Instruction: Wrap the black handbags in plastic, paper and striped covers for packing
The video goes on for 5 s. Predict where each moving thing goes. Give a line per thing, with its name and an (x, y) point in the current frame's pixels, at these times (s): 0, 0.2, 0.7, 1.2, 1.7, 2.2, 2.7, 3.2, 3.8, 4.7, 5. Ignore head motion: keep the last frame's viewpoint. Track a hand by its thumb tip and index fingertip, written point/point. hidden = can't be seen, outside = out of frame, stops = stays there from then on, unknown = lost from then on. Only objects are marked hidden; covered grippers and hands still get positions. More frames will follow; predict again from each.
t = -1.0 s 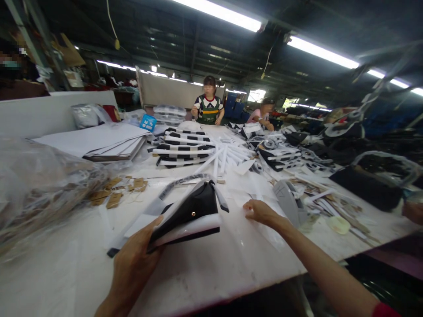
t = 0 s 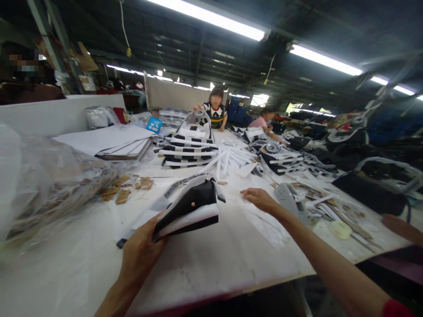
black handbag with white padding: (185, 208) (183, 205) (183, 206) (185, 223) (190, 224) stops
translucent paper strip: (266, 225) (229, 262) (208, 270) (197, 288) (198, 287) (204, 288) (205, 284) (211, 211) (208, 249) (199, 305) outside
left hand: (161, 230)/(162, 213) (161, 229)/(159, 214) (161, 230)/(159, 212) (171, 242)/(184, 228) (180, 248)/(192, 236) (182, 249)/(191, 236) stops
right hand: (247, 199)/(244, 202) (229, 251)/(221, 257) (215, 220)/(218, 208) (239, 210)/(237, 205) (214, 196)/(212, 199) (203, 204)/(210, 194) (205, 198)/(204, 189) (203, 208)/(204, 190) outside outside (213, 272)/(211, 274)

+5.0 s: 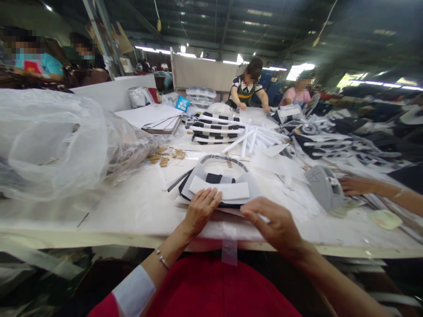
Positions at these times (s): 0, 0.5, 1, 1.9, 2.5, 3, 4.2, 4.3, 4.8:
translucent paper strip: (229, 245) (230, 246) (232, 203) (231, 181) (231, 200) (232, 218) (233, 209) (232, 204) (231, 197)
left hand: (213, 203)/(222, 195) (222, 213)/(222, 198) (228, 197)/(227, 198) (231, 201)/(226, 199) (223, 198)/(231, 194) (235, 214)/(230, 209) (231, 213)/(228, 213) (231, 211)/(228, 214) (233, 210)/(227, 213)
right hand: (243, 213)/(241, 216) (233, 198)/(230, 203) (234, 198)/(232, 201) (235, 183)/(228, 185) (236, 206)/(232, 206) (245, 239)/(237, 233) (239, 214)/(236, 220) (237, 211)/(237, 214) (236, 206)/(238, 210)

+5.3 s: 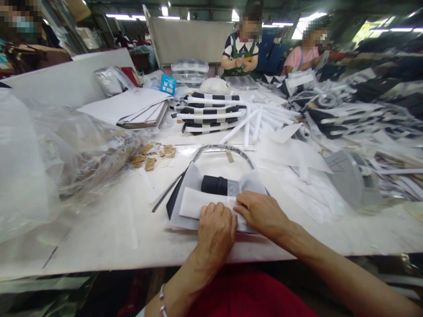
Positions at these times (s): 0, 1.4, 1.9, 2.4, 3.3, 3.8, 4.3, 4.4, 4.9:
translucent paper strip: (233, 195) (232, 195) (232, 194) (233, 195) (234, 193) (237, 201) (243, 191) stops
left hand: (231, 213)/(229, 221) (238, 229)/(241, 217) (237, 228)/(239, 214) (237, 227)/(240, 214) (240, 234)/(241, 217) (242, 237)/(242, 217) (241, 237)/(241, 218) (241, 237)/(241, 218) (235, 232)/(240, 217)
right hand: (237, 206)/(241, 210) (241, 195)/(244, 193) (402, 180)/(399, 185) (396, 174)/(391, 180) (324, 204)/(327, 209) (238, 214)/(238, 205) (235, 170)/(232, 160) (229, 176)/(226, 163) (223, 204)/(216, 185)

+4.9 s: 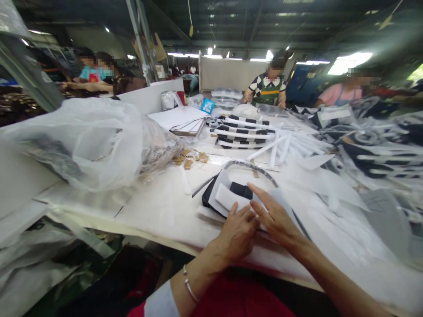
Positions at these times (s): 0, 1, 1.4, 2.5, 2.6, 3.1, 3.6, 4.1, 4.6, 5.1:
black handbag with white padding: (241, 199) (255, 201) stops
left hand: (259, 233)/(265, 221) (225, 219)/(232, 207) (226, 218)/(234, 210) (226, 217)/(233, 210) (227, 219)/(233, 207) (220, 196)/(218, 185) (216, 191)/(221, 181) (221, 212)/(225, 196) (221, 213)/(221, 215) (224, 222)/(233, 211)
right hand: (253, 201)/(247, 187) (240, 224)/(232, 208) (240, 219)/(231, 211) (237, 220)/(233, 209) (236, 220)/(232, 208) (233, 225)/(234, 202) (234, 220)/(231, 205) (238, 220)/(233, 205) stops

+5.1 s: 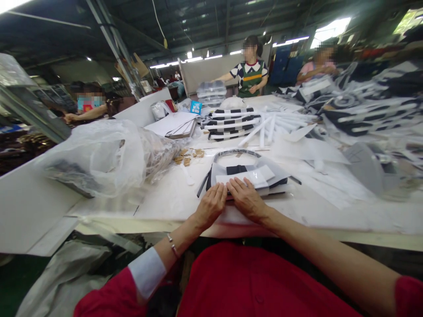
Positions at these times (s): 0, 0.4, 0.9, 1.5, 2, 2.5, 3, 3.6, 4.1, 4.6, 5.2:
black handbag with white padding: (245, 178) (247, 173) (242, 170) (237, 171) (237, 173) (236, 173) (235, 170) (232, 166) (227, 160) (237, 169) (236, 175)
translucent paper strip: (260, 179) (260, 179) (260, 179) (253, 178) (252, 180) (252, 179) (245, 173) (236, 168) (227, 162) (240, 169) (245, 177)
translucent paper strip: hidden hidden hidden (328, 179) (324, 186) (334, 172) (313, 183) (280, 189) (244, 222) (226, 227) (224, 219)
left hand: (222, 198)/(229, 188) (223, 190)/(230, 184) (218, 187)/(227, 179) (215, 189)/(219, 177) (215, 190)/(219, 178) (214, 189)/(218, 179) (212, 189)/(213, 177) (209, 186)/(207, 175) (206, 185)/(202, 176) (207, 191)/(211, 177) (215, 191)/(221, 183)
right hand: (235, 193)/(228, 185) (233, 188)/(228, 181) (227, 185)/(227, 183) (324, 169)/(322, 173) (316, 182)/(315, 186) (344, 160)/(342, 159) (295, 167)/(296, 169) (269, 175)/(267, 178) (255, 182)/(257, 175) (233, 199)/(229, 190) (228, 156)/(231, 158)

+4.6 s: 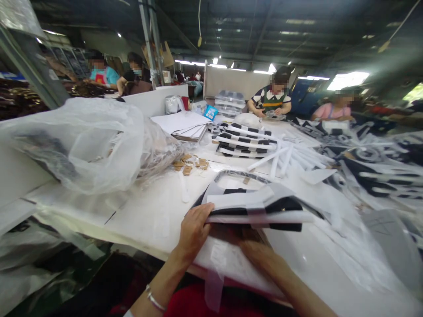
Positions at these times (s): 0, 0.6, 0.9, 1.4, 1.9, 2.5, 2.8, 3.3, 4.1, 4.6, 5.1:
black handbag with white padding: (248, 204) (246, 212) (238, 208) (237, 210) (242, 212) (246, 214) (247, 214) (250, 216) (252, 224) (255, 229) (254, 228)
translucent paper strip: (256, 211) (264, 230) stops
translucent paper strip: (215, 275) (215, 263) (218, 262) (218, 262) (214, 269) (215, 274) (213, 277) (210, 260) (226, 234) (219, 278) (229, 255)
left hand: (204, 220)/(214, 205) (215, 224)/(225, 216) (216, 224)/(225, 215) (216, 224)/(224, 215) (217, 224)/(225, 215) (217, 225)/(226, 213) (219, 226)/(224, 219) (216, 226)/(225, 219) (221, 246)/(229, 237) (220, 245)/(228, 236) (217, 251)/(229, 236)
right hand: (232, 237)/(228, 222) (237, 180)/(240, 183) (227, 190)/(232, 178) (230, 181)/(232, 176) (233, 203)/(232, 183) (228, 222)/(222, 222) (233, 252)/(224, 249) (217, 274)/(206, 263) (241, 239)/(237, 242) (224, 277)/(216, 273) (235, 248)/(223, 244)

